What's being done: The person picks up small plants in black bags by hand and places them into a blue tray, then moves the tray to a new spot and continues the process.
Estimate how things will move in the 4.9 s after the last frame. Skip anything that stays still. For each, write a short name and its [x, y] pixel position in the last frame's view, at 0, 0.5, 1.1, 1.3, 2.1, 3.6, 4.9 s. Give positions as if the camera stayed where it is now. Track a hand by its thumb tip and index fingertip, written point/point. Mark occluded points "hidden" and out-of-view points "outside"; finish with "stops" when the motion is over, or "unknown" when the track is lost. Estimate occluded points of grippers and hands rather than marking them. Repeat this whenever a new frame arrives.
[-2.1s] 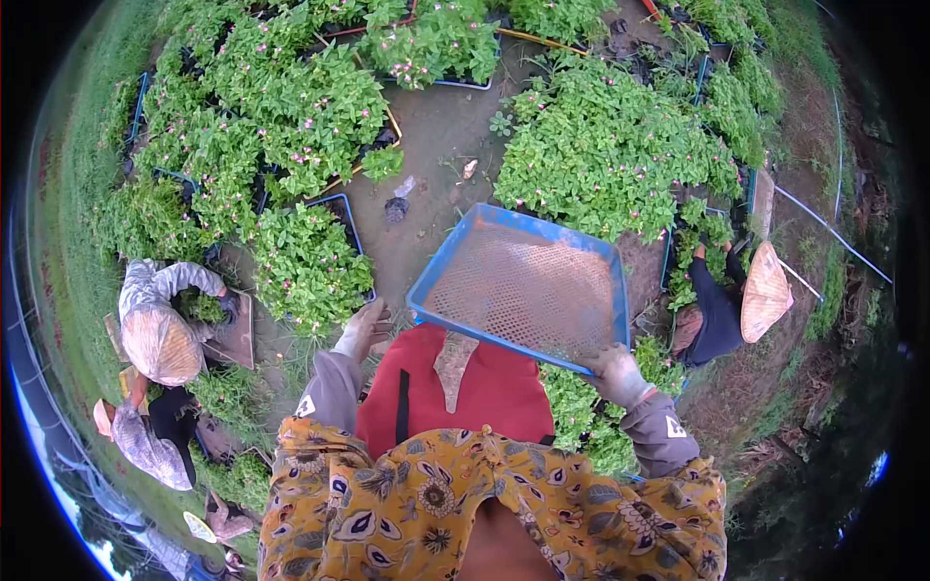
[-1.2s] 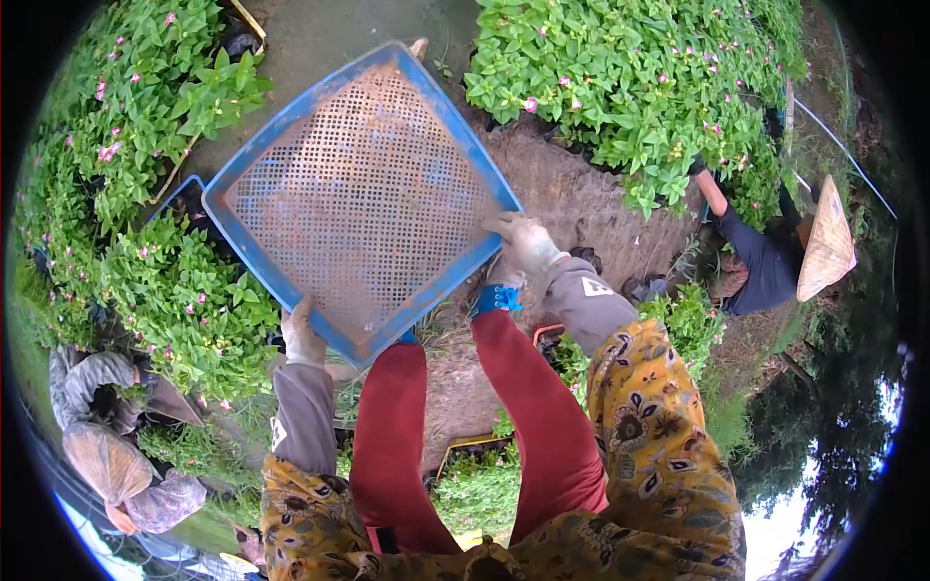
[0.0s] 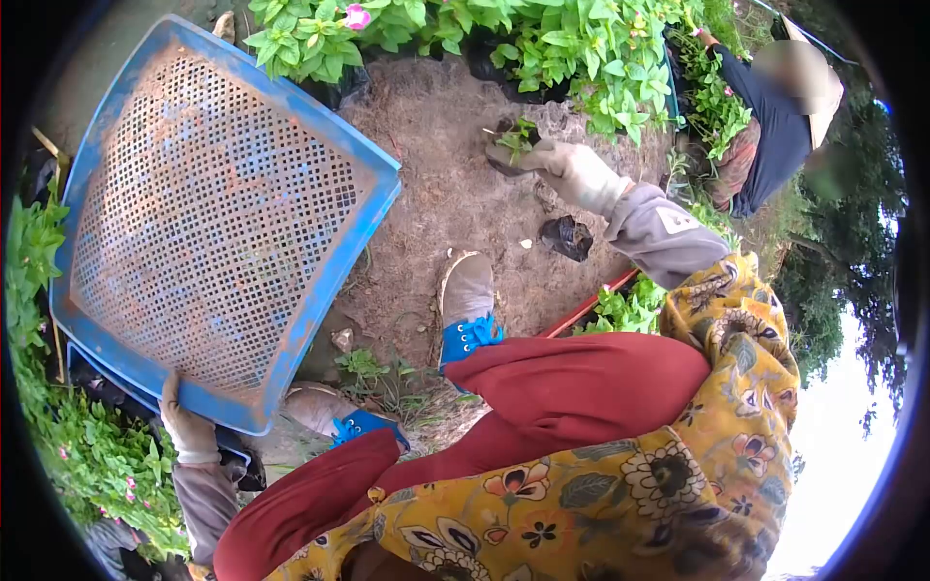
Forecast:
blue perforated plastic tray: [211, 229] [215, 228] [210, 237] [214, 237] [220, 241] [218, 213] [215, 200]
crumpled black bag: [567, 237] [567, 237] [545, 204] [581, 244] hidden hidden hidden
small leafy plant in black bag: hidden hidden hidden hidden [447, 67] [236, 398] [236, 398]
left hand: [188, 388]/[174, 369] [170, 385]/[173, 380] [172, 391]/[180, 387] [173, 393]/[184, 389] [179, 389]/[178, 379] [198, 389]/[212, 383] [201, 387]/[217, 377]
right hand: [541, 177]/[525, 167] [437, 123]/[416, 88] [556, 221]/[556, 213] [598, 245]/[591, 238] [470, 80]/[465, 73] [355, 72]/[357, 62] [356, 55]/[342, 29]

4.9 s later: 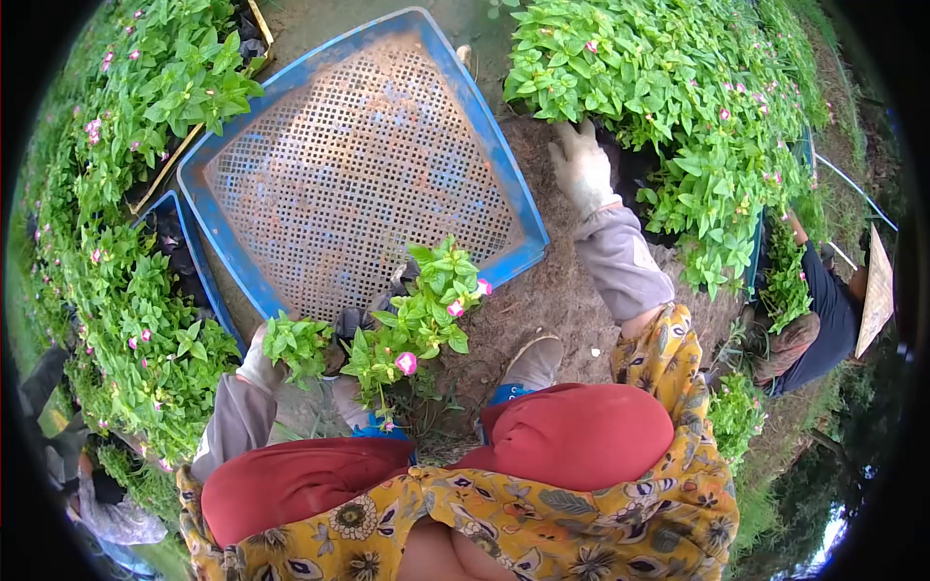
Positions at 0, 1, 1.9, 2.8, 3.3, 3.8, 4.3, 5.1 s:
leafy plant in black bag: [570, 90] [527, 145] [507, 293] stops
thin-stemmed plant in black bag: hidden hidden [630, 133] [457, 209] [470, 226] [459, 231] stops
bushy flowering plant in black bag: hidden hidden hidden hidden hidden hidden [569, 55] [434, 77]
left hand: [279, 318]/[298, 319] [345, 250]/[359, 252] [471, 268]/[497, 246] [484, 253]/[488, 245] [477, 262]/[484, 246] [464, 269]/[478, 248] [453, 268]/[470, 248] [298, 290]/[309, 284]
right hand: [552, 145]/[550, 119] [519, 211]/[513, 199] [604, 147]/[625, 139] [504, 236]/[487, 199] [513, 226]/[495, 194] [571, 135]/[568, 115] [555, 99]/[555, 82] [454, 151]/[464, 131]

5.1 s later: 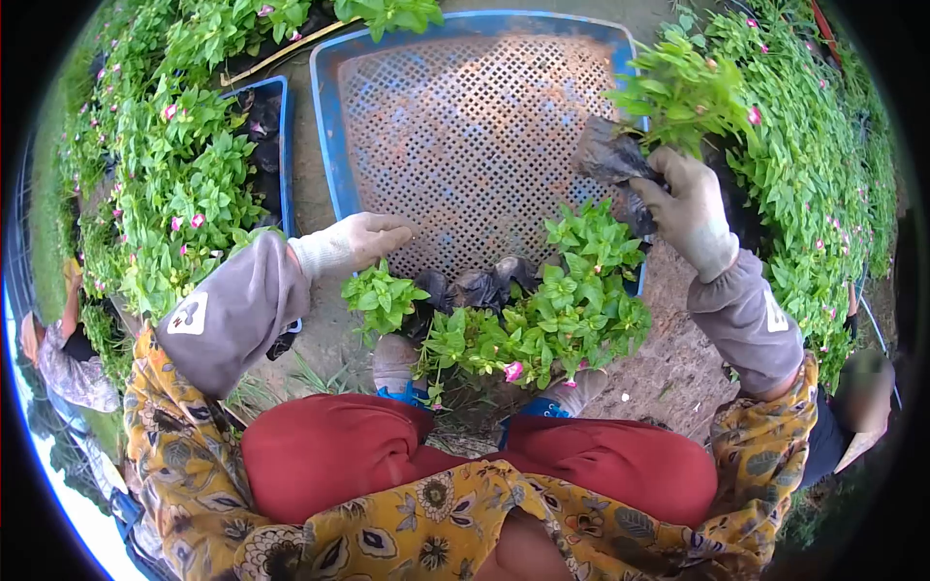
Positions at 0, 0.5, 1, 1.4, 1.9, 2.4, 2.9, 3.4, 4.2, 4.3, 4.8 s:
bushy flowering plant in black bag: [661, 113] [387, 280] [396, 274] [414, 275] [409, 279] [415, 274] [433, 293] stops
bushy green plant in black bag: hidden hidden hidden hidden hidden [762, 166] [601, 125] [577, 277] stops
pink-flowered plant in black bag: hidden hidden hidden hidden hidden hidden hidden hidden [752, 157] [677, 173] [632, 275]
left hand: [406, 239]/[414, 236] [380, 232]/[392, 212] [402, 244]/[412, 219] [425, 255]/[445, 218] [422, 256]/[446, 235] [425, 257]/[446, 232] [473, 209]/[484, 190] [498, 251]/[530, 231] [509, 246]/[534, 227] [507, 240]/[540, 226] [565, 207]/[581, 178]
right hand: [638, 183]/[653, 170] [414, 295]/[400, 283] [470, 263]/[478, 240] [481, 239]/[469, 227] [696, 170]/[701, 157] [722, 178]/[727, 174] [581, 201]/[576, 189] [634, 209]/[632, 199] [701, 194]/[702, 182] [653, 216]/[652, 196] [703, 289]/[694, 263]

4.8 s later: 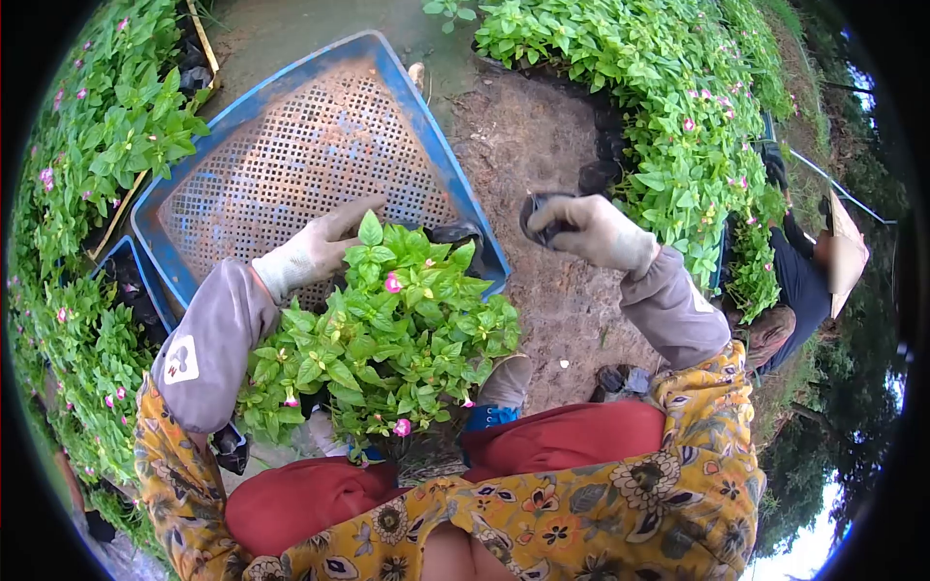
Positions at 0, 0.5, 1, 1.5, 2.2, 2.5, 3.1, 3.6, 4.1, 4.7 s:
large-leaved plant in black bag: hidden [646, 180] [646, 180] [386, 133] [420, 213] [421, 216] stops
tiny seedling in black bag: hidden hidden hidden hidden [609, 231] [605, 254] hidden hidden hidden hidden
left hand: [371, 245]/[381, 205] [388, 279]/[403, 241] [383, 263]/[397, 229] [367, 215]/[366, 195] [402, 212]/[416, 200] [388, 210]/[406, 203] [357, 227]/[359, 197] [347, 228]/[352, 208] [331, 238]/[341, 225] [303, 242]/[311, 229]
right hand: [558, 245]/[533, 227] [586, 209]/[605, 185] [591, 195]/[599, 187] [420, 206]/[408, 195] [608, 252]/[627, 232] [596, 276]/[600, 275] [607, 212]/[624, 191] [612, 199]/[622, 186] [616, 256]/[623, 237] [628, 233]/[633, 230]

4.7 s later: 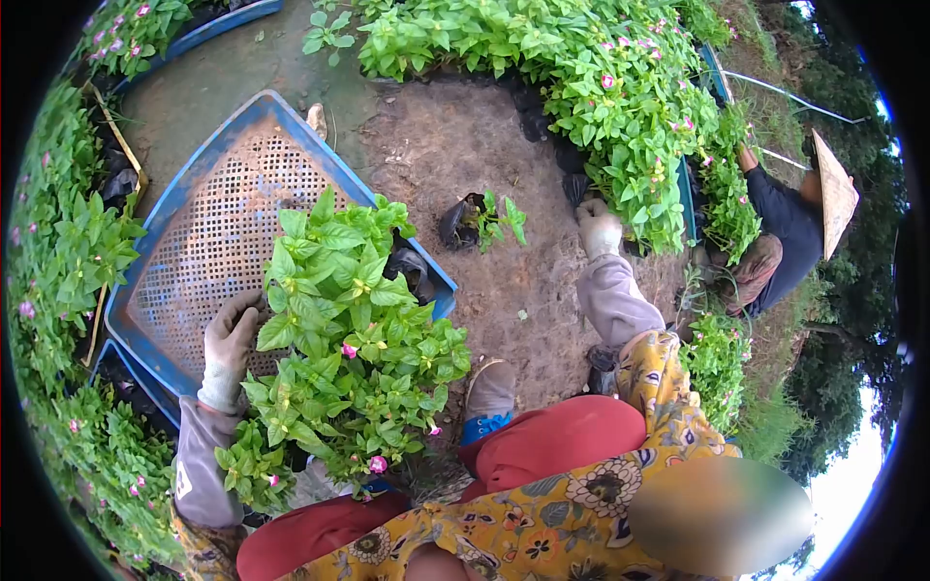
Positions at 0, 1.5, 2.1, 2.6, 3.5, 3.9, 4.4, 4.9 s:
tall leafy plant in black bag: [610, 182] [559, 194] [557, 188] [553, 186] [215, 395] [215, 360] [194, 402] [222, 382]
left hand: [252, 311]/[257, 296] [233, 317]/[240, 303] [228, 320]/[238, 307] [220, 342]/[231, 327] [217, 382]/[203, 351] [225, 398]/[218, 375] [235, 406]/[230, 378] [253, 412]/[233, 386]
right hand: [580, 209]/[584, 204] [531, 218]/[542, 213] [540, 221]/[549, 205] [530, 220]/[538, 208] [265, 374]/[253, 374] [272, 321]/[271, 312] [247, 373]/[232, 363] [378, 198]/[370, 218]

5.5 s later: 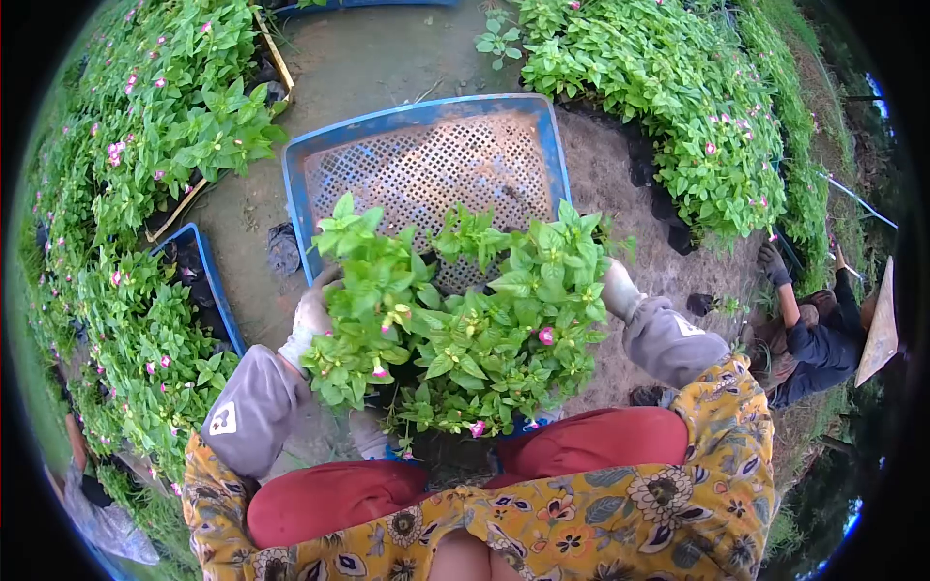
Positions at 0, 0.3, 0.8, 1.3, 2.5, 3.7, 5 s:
sparse seedling in black bag: [582, 238] [582, 238] [634, 213] hidden hidden hidden hidden
tall leafy plant in black bag: [366, 276] [339, 253] [365, 273] [362, 303] hidden hidden hidden
green plant in black bag: hidden hidden hidden hidden [647, 161] [497, 231] [500, 249]
tall pink-flowered plant in black bag: hidden hidden hidden hidden hidden [710, 191] [447, 174]
left hand: [356, 306]/[359, 285] [297, 295]/[317, 293] [406, 223]/[423, 207] [426, 272]/[439, 222] [442, 285]/[466, 256] [492, 233]/[507, 205] [485, 175]/[483, 155]
right hand: [572, 276]/[567, 261] [597, 261]/[594, 256] [643, 216]/[644, 200] [462, 265]/[443, 255] [614, 172]/[620, 172] [676, 214]/[690, 216] [606, 181]/[613, 161]

